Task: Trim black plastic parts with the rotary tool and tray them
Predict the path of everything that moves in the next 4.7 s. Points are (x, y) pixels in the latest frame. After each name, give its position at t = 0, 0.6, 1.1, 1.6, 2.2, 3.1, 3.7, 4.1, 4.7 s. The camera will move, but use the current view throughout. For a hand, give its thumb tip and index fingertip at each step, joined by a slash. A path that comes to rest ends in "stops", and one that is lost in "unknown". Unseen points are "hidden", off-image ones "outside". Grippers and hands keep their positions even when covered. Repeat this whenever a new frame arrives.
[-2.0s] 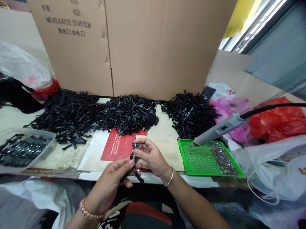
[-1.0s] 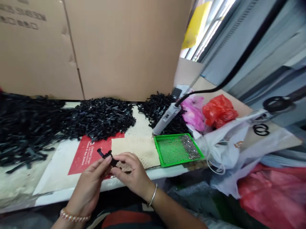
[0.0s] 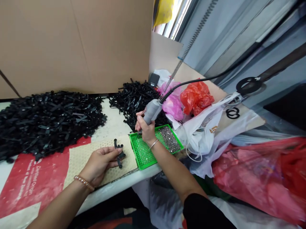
grey corded rotary tool: (150, 114) (148, 116) (147, 116) (158, 114) (139, 119) (141, 121) (139, 121) stops
right hand: (138, 116)/(137, 115) (136, 118)/(135, 117) (135, 119)/(134, 118) (143, 114)/(141, 111) (125, 120)/(125, 118) (126, 123)/(125, 120) (125, 124)/(125, 121) (124, 124)/(124, 121) (123, 126)/(123, 122)

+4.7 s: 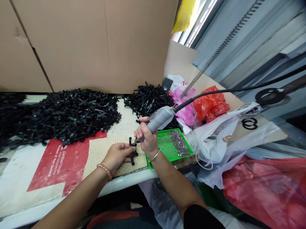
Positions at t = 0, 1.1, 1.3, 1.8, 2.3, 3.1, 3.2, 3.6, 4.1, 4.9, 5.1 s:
grey corded rotary tool: (157, 122) (168, 115) (167, 115) (165, 116) (165, 117) (164, 116) (164, 117) (163, 118) (167, 128) (163, 129) (163, 130)
right hand: (142, 123)/(141, 121) (158, 115)/(157, 114) (155, 117)/(154, 115) (154, 118)/(152, 116) (153, 119)/(151, 116) (153, 119)/(151, 117) (153, 119)/(151, 117) (152, 120)/(150, 119) (152, 129)/(150, 125) (148, 133)/(146, 129) (148, 133)/(146, 129)

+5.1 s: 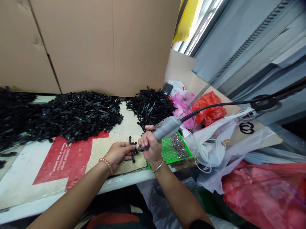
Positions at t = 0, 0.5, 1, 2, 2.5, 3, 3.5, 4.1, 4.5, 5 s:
grey corded rotary tool: (163, 130) (163, 133) (164, 134) (163, 134) (157, 135) (175, 116) (165, 118) (165, 119) (164, 120) (159, 125)
right hand: (148, 132)/(147, 129) (147, 134)/(147, 129) (148, 135)/(147, 130) (147, 135)/(147, 131) (139, 141)/(138, 139) (163, 116)/(162, 114) (156, 120)/(155, 118) (155, 120)/(154, 118) (155, 120)/(155, 119) (145, 126)/(143, 124)

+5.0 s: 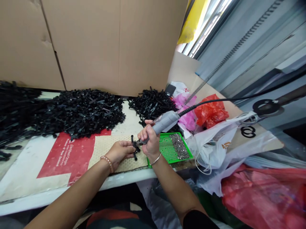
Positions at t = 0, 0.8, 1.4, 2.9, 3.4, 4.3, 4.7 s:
grey corded rotary tool: (162, 125) (162, 125) (161, 128) hidden hidden (148, 141) (145, 142)
black plastic pronged part: (135, 148) (135, 148) (136, 148) outside hidden hidden hidden
left hand: (137, 151)/(138, 146) (137, 150)/(137, 146) (139, 150)/(138, 146) outside unknown

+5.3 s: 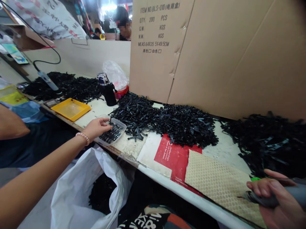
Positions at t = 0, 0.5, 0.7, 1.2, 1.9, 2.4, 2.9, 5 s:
grey corded rotary tool: (288, 197) (289, 198) (285, 196) (274, 186) (274, 184) (277, 187) (281, 190) hidden
left hand: (113, 127)/(111, 121) (106, 134)/(114, 139) (107, 136)/(114, 142) (109, 131)/(113, 129) (117, 136)/(113, 135) (118, 137)/(116, 135) (116, 137)/(115, 135) unknown
right hand: (260, 178)/(266, 173) (262, 180)/(268, 175) (260, 178)/(265, 173) (250, 170)/(255, 166) (248, 169)/(253, 166) (250, 172)/(256, 168) (254, 174)/(260, 169) unknown

